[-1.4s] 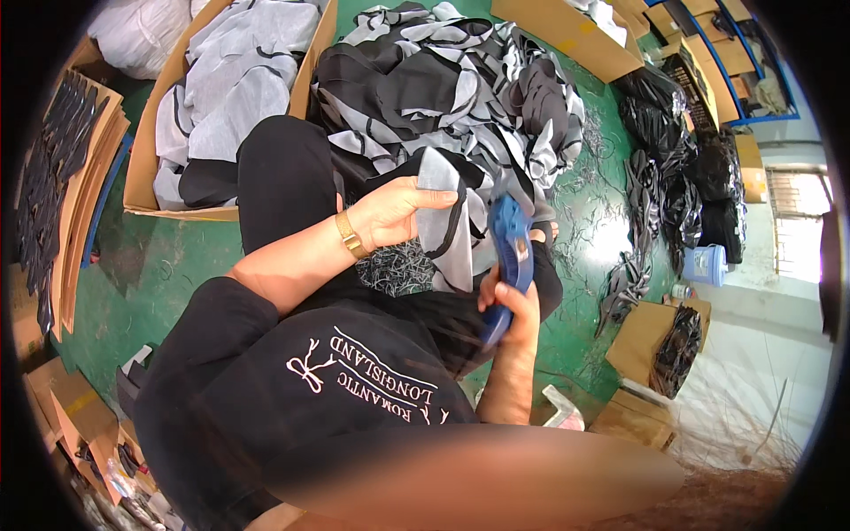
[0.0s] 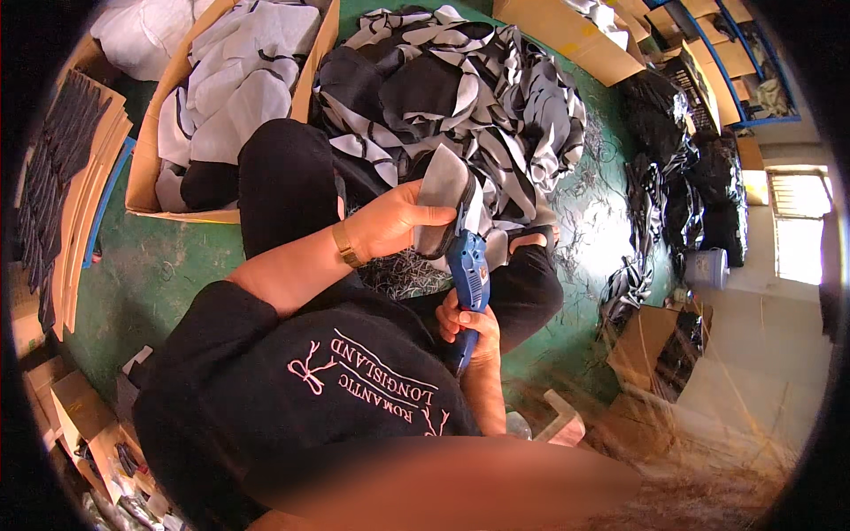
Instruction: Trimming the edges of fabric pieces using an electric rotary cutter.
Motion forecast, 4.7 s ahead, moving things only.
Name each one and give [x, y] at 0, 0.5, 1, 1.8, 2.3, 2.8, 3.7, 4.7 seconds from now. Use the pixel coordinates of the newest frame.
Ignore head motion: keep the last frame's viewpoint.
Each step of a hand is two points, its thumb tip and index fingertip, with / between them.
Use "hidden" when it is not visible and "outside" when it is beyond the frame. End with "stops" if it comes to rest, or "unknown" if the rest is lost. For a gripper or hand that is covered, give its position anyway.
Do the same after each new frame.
blue electric rotary cutter: [470, 279] [471, 279] [470, 275] [524, 259] [517, 260] [510, 262] [502, 265] [500, 267]
grey and black fabric piece: [441, 199] [440, 199] [436, 203] [401, 217] [400, 231] [395, 241] [391, 238] [391, 234]
left hand: [449, 210]/[464, 194] [446, 210]/[463, 195] [446, 211]/[460, 193] [422, 210]/[419, 205] [423, 226]/[400, 226] [412, 234]/[395, 235] [406, 231]/[404, 232] [402, 223]/[404, 225]
right hand: [465, 318]/[454, 305] [466, 317]/[455, 303] [465, 314]/[454, 302] [512, 296]/[507, 279] [506, 284]/[501, 267] [501, 288]/[492, 272] [493, 287]/[486, 270] [490, 286]/[484, 269]

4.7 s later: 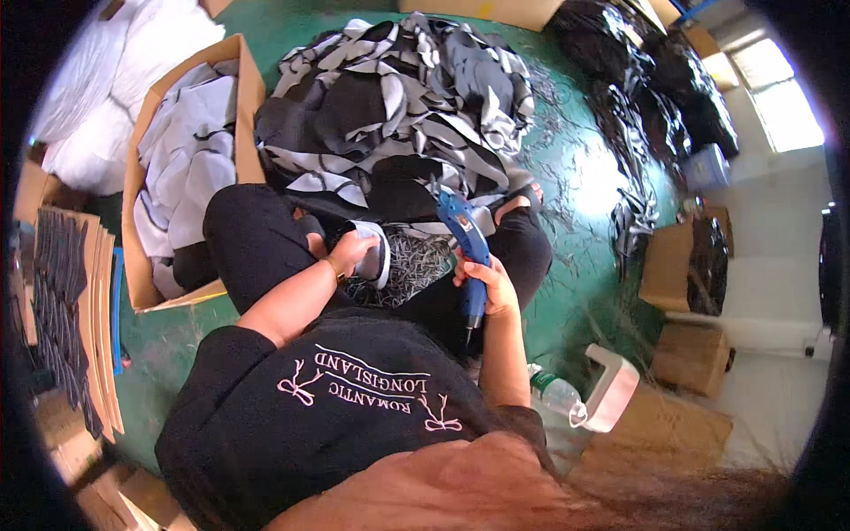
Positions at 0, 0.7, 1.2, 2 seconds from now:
blue electric rotary cutter: [471, 244] [470, 249] [514, 248] hidden
left hand: [378, 238]/[381, 239] [370, 242]/[374, 241] [370, 243]/[375, 241] [361, 244]/[364, 241]
right hand: [467, 266]/[459, 253] [461, 267]/[454, 253] [511, 275]/[497, 255] [457, 323]/[463, 323]

